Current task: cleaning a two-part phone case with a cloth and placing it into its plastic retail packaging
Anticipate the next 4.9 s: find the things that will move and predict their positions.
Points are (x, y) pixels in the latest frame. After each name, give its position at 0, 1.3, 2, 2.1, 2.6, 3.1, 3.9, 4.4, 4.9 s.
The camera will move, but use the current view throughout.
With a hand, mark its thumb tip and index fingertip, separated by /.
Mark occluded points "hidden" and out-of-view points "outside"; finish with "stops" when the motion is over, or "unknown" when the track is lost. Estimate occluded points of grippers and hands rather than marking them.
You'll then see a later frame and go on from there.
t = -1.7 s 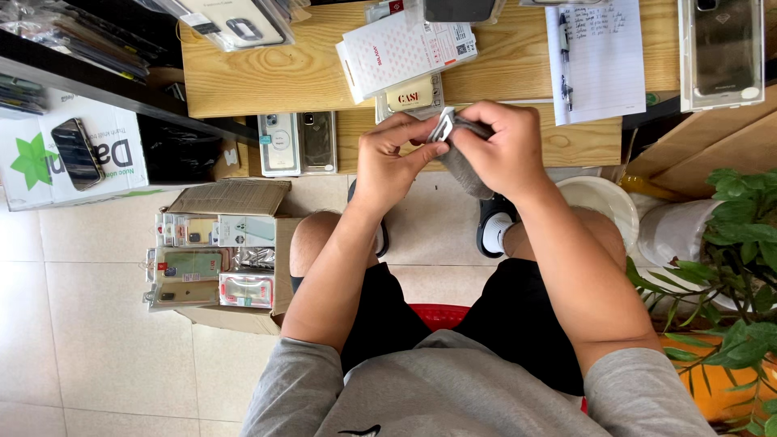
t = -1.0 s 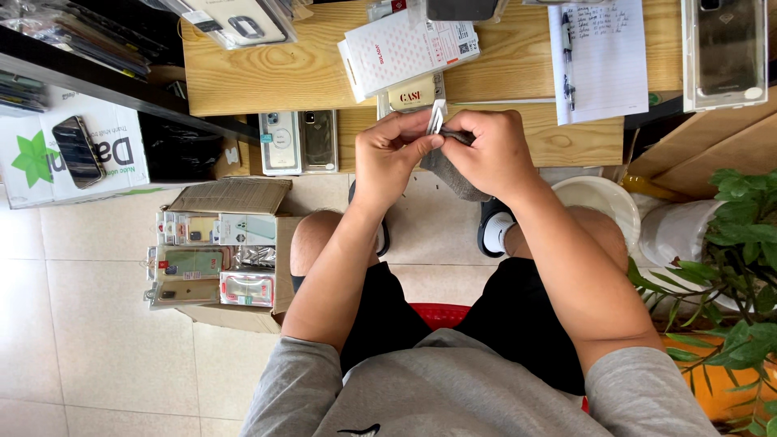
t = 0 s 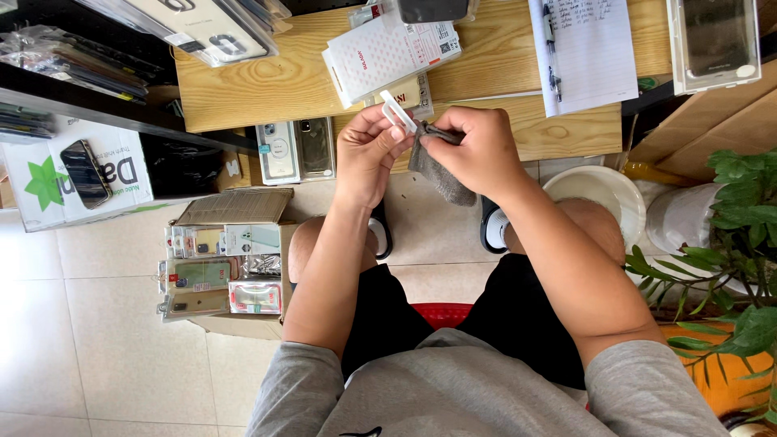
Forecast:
small white plastic hang tab: (398, 113) (422, 128) (417, 124) (416, 123) (412, 121) (419, 128) (395, 118) (425, 126) (428, 128)
gray cleaning cloth: (442, 168) (447, 158) (441, 165) (440, 165) (439, 167) (444, 165) (445, 154) (454, 157) (452, 156)
left hand: (404, 129)/(396, 106) (435, 143)/(423, 116) (428, 138)/(416, 113) (427, 138)/(414, 112) (418, 139)/(404, 111) (433, 146)/(415, 117) (399, 133)/(382, 102) (432, 140)/(422, 119) (436, 140)/(426, 117)
right hand: (429, 135)/(432, 138) (437, 120)/(443, 127) (430, 130)/(432, 136) (429, 130)/(428, 134) (425, 136)/(431, 140) (429, 121)/(437, 130) (441, 124)/(440, 117) stops

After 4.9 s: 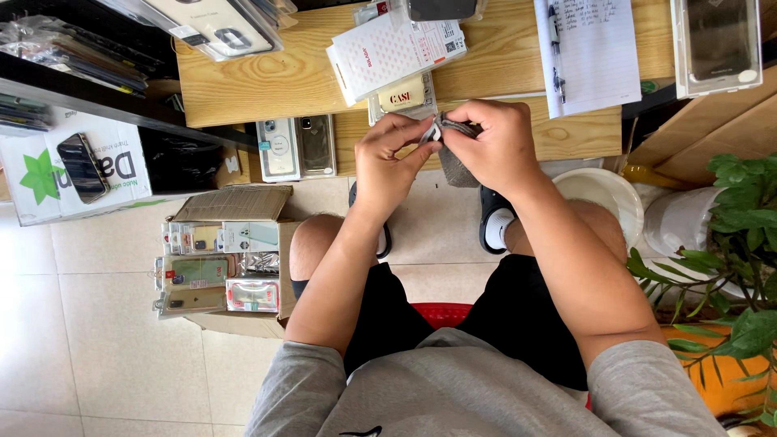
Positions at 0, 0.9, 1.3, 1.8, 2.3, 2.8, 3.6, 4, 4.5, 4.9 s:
small white plastic hang tab: (432, 130) (428, 124) (403, 108) (414, 116) (407, 117) (405, 115) (419, 113) (417, 112) (382, 103) (414, 112)
gray cleaning cloth: (456, 158) (446, 166) (438, 163) (443, 160) (436, 171) (459, 138) (465, 114) (431, 135) (415, 160) (451, 101)
left hand: (440, 141)/(431, 119) (437, 135)/(424, 112) (399, 117)/(387, 82) (422, 128)/(397, 101) (418, 127)/(391, 105) (406, 120)/(384, 99) (414, 120)/(407, 95) (418, 114)/(417, 109) (372, 98)/(378, 91) (408, 103)/(409, 100)
right hand: (446, 122)/(446, 124) (437, 130)/(436, 129) (429, 133)/(434, 137) (438, 122)/(444, 123) (428, 135)/(437, 136) (459, 97)/(479, 113) (477, 79)/(482, 81) (434, 120)/(440, 85) (416, 137)/(405, 117) (459, 100)/(460, 73)

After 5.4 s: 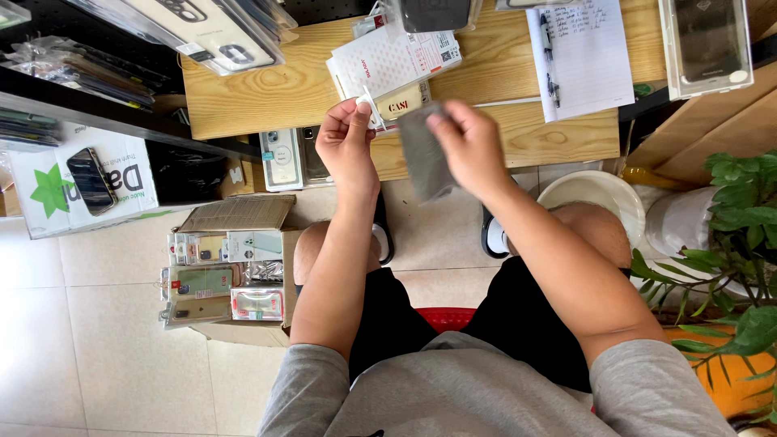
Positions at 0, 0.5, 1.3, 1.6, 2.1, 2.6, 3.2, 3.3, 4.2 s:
small white plastic hang tab: (370, 110) (380, 111) (432, 116) (433, 114) (427, 125) (425, 124) (414, 124) (417, 122) (421, 119)
gray cleaning cloth: (425, 152) (479, 78) (482, 65) stops
clear retail box with white backing: (396, 61) (396, 61) (396, 61) (396, 61) (391, 72) (417, 140) stops
left hand: (362, 105)/(359, 102) (374, 108)/(371, 110) (368, 97)/(363, 95) (341, 104)/(324, 104) (346, 95)/(351, 93) (387, 117)/(395, 123) (390, 118)/(401, 120) (396, 121)/(401, 116) (408, 124)/(395, 110)
right hand: (430, 118)/(430, 108) (496, 49)/(524, 9) (433, 118)/(432, 102) (434, 114)/(436, 103) (428, 127)/(431, 114) (435, 124)/(437, 113) (431, 123)/(434, 114) (433, 121)/(437, 110) (433, 118)/(461, 77)

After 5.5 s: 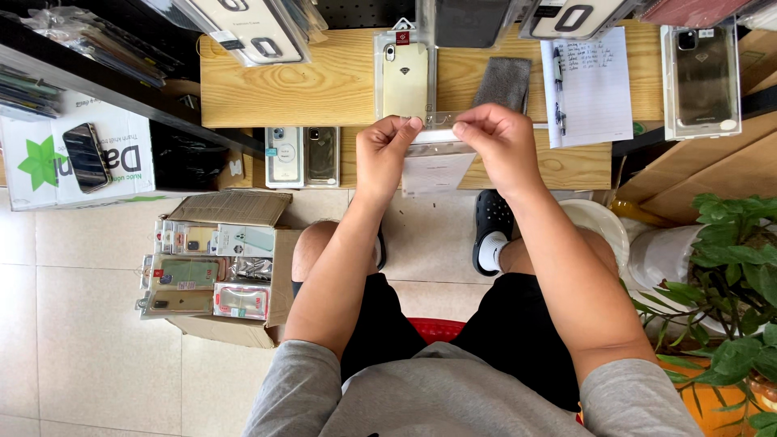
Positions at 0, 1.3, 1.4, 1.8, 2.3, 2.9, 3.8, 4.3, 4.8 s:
gray cleaning cloth: (503, 85) (495, 117) (466, 129) (442, 149) (452, 141) (446, 143) (498, 110) (492, 108) (481, 100)
clear retail box with white backing: (437, 155) (415, 161) (416, 166) (413, 166) (420, 154) (417, 160) (414, 149) (409, 150) (403, 147)
left hand: (416, 121)/(421, 129) (400, 112)/(410, 126) (405, 116)/(415, 130) (405, 118)/(416, 132) (409, 121)/(420, 137) (411, 116)/(422, 133) (382, 119)/(393, 137) (377, 114)/(386, 136) (370, 109)/(379, 130)
right hand: (452, 124)/(456, 116) (493, 109)/(512, 96) (473, 126)/(466, 113) (462, 143)/(434, 138) (469, 135)/(446, 136) (460, 133)/(439, 140) (520, 79)/(516, 74) (505, 80)/(503, 73) (477, 87)/(478, 76)

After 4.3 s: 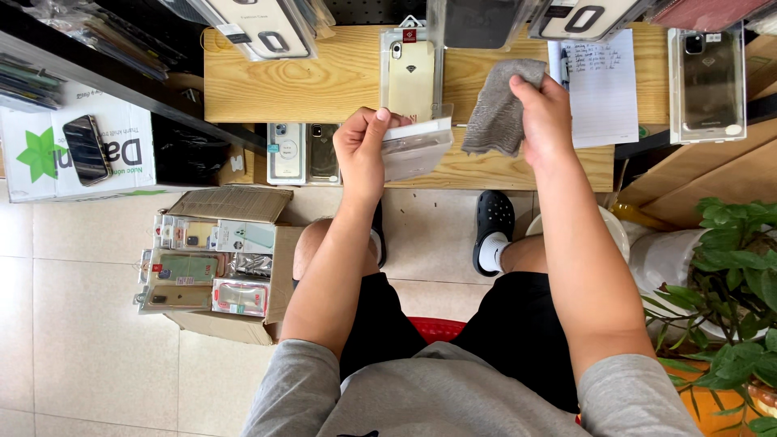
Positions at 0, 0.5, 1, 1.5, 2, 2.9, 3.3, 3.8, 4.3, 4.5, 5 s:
gray cleaning cloth: (499, 107) (489, 98) (502, 85) stops
clear retail box with white backing: (416, 147) (410, 144) (429, 138) (435, 155) (434, 159) (427, 149) (423, 159) (404, 147) (390, 137) stops
gold-trimmed phone case in clear tray: hidden hidden hidden hidden hidden hidden hidden (396, 148) (380, 138) (385, 137) (388, 135)
left hand: (385, 110)/(394, 132) (377, 104)/(387, 126) (424, 169)/(423, 103) (445, 199)/(459, 125) (434, 202)/(450, 133) (443, 195)/(444, 123) (456, 191)/(446, 119) (436, 179)/(432, 99) (412, 171)/(426, 97) (416, 168)/(432, 99) (421, 162)/(434, 90)
right hand: (513, 78)/(510, 72) (485, 85)/(486, 74) (448, 135)/(450, 125) (455, 155)/(458, 136) (437, 168)/(452, 156) (454, 137)/(457, 137) (456, 139)/(455, 148) (453, 138)/(458, 136) (451, 134)/(447, 131) (449, 132)/(447, 136) (454, 132)/(452, 124)

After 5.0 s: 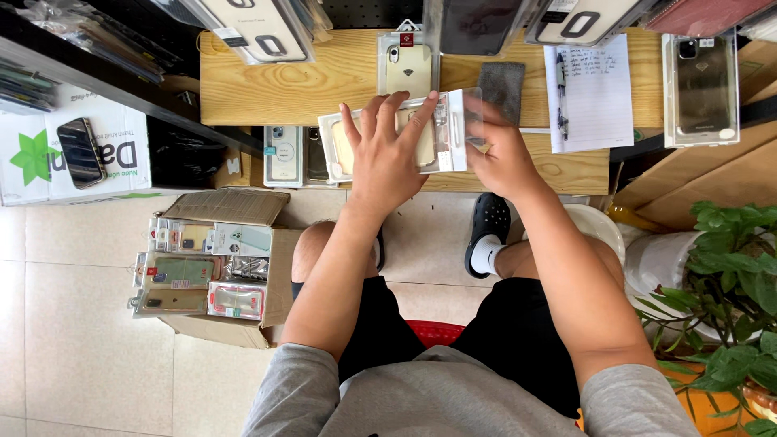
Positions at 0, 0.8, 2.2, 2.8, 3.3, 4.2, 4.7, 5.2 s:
clear retail box with white backing: (393, 138) (378, 139) (406, 131) (405, 128) (408, 136) (401, 133) (402, 131) (411, 144)
gold-trimmed phone case in clear tray: (386, 140) (450, 111) (491, 96) (491, 95) (482, 104) (480, 94) stops
left hand: (419, 166)/(432, 96) (409, 166)/(403, 88) (420, 178)/(428, 100) (419, 179)/(424, 101) (419, 187)/(432, 111) (418, 180)/(418, 105) (418, 178)/(418, 105) (428, 190)/(425, 115)
right hand: (452, 137)/(450, 129) (524, 87)/(515, 87) (527, 92)/(536, 86) (529, 90)/(536, 85) (522, 96)/(530, 94) (510, 91)/(518, 81) (512, 88)/(520, 81) (473, 117)/(504, 81)

